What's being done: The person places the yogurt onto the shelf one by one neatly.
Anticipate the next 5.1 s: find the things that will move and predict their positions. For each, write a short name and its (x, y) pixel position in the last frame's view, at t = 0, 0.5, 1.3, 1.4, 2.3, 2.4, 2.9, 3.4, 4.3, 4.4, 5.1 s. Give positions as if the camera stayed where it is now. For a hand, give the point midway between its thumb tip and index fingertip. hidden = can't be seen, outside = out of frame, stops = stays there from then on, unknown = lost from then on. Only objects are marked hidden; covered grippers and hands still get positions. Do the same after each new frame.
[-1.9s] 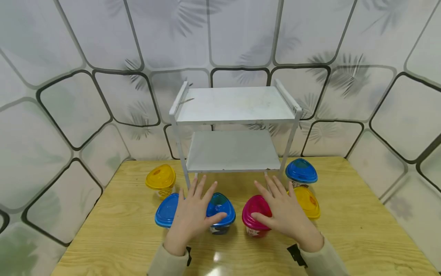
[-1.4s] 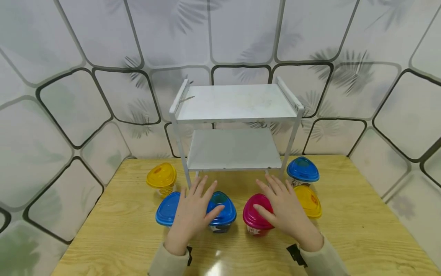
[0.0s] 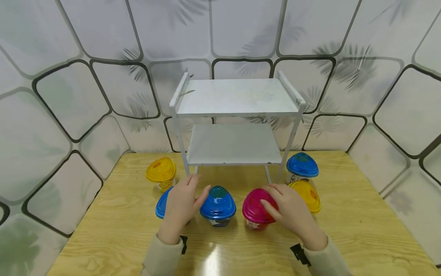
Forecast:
yogurt cup with yellow lid: (307, 198) (307, 198) (307, 198) (307, 198) (307, 198) (307, 198) (307, 198) (307, 198) (307, 198) (307, 198) (295, 196)
left hand: (205, 182) (190, 167) (177, 159) (179, 158) (187, 161) stops
right hand: (261, 196) (264, 197) (280, 193) (281, 193) (294, 190) (296, 189) (300, 187) (303, 192) (311, 199) (311, 199) (301, 200)

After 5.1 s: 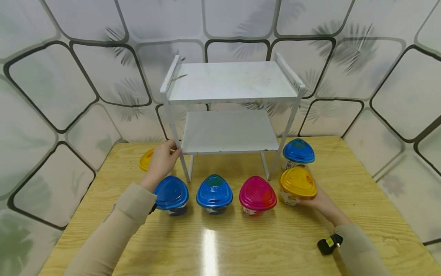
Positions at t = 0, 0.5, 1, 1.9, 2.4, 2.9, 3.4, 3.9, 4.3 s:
yogurt cup with yellow lid: (297, 186) (297, 185) (299, 183) (303, 169) (302, 161) (296, 150) (284, 135) (265, 96) (237, 71)
right hand: (297, 186) (293, 188) (295, 185) (298, 174) (296, 166) (290, 155) (277, 141) (255, 104) (229, 76)

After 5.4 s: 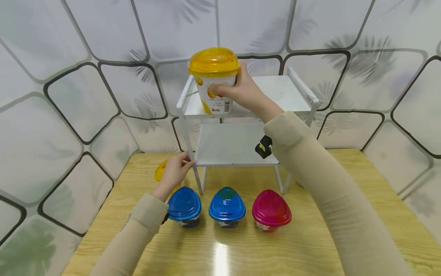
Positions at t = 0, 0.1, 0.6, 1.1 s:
yogurt cup with yellow lid: (215, 81) (214, 80) (208, 80) (202, 79)

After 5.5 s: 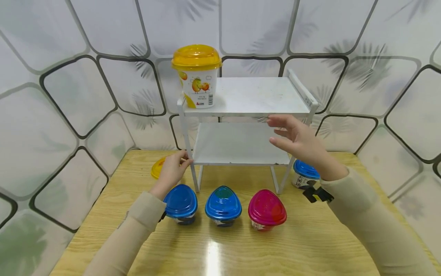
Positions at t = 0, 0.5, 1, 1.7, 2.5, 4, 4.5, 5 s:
yogurt cup with blue lid: (305, 172) (305, 172) (305, 172) (305, 172) (305, 172) (310, 168) (314, 168) (318, 169)
right hand: (269, 130) (272, 152) (287, 156) (320, 162) (319, 165) (312, 163) unknown

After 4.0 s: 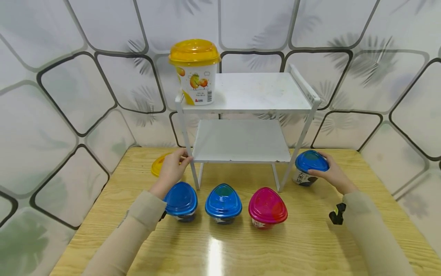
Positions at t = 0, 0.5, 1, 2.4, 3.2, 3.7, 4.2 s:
yogurt cup with blue lid: (310, 167) (314, 167) (318, 167) (322, 169) (316, 168) (310, 160) (304, 148)

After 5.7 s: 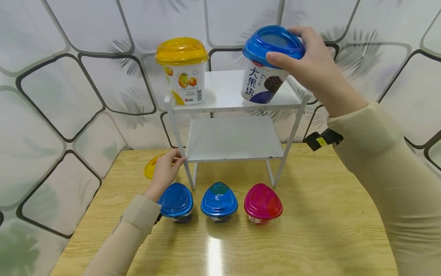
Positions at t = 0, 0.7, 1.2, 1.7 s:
yogurt cup with blue lid: (269, 64) (252, 67) (247, 68) (240, 69)
right hand: (280, 44) (260, 43) (254, 44) (246, 44)

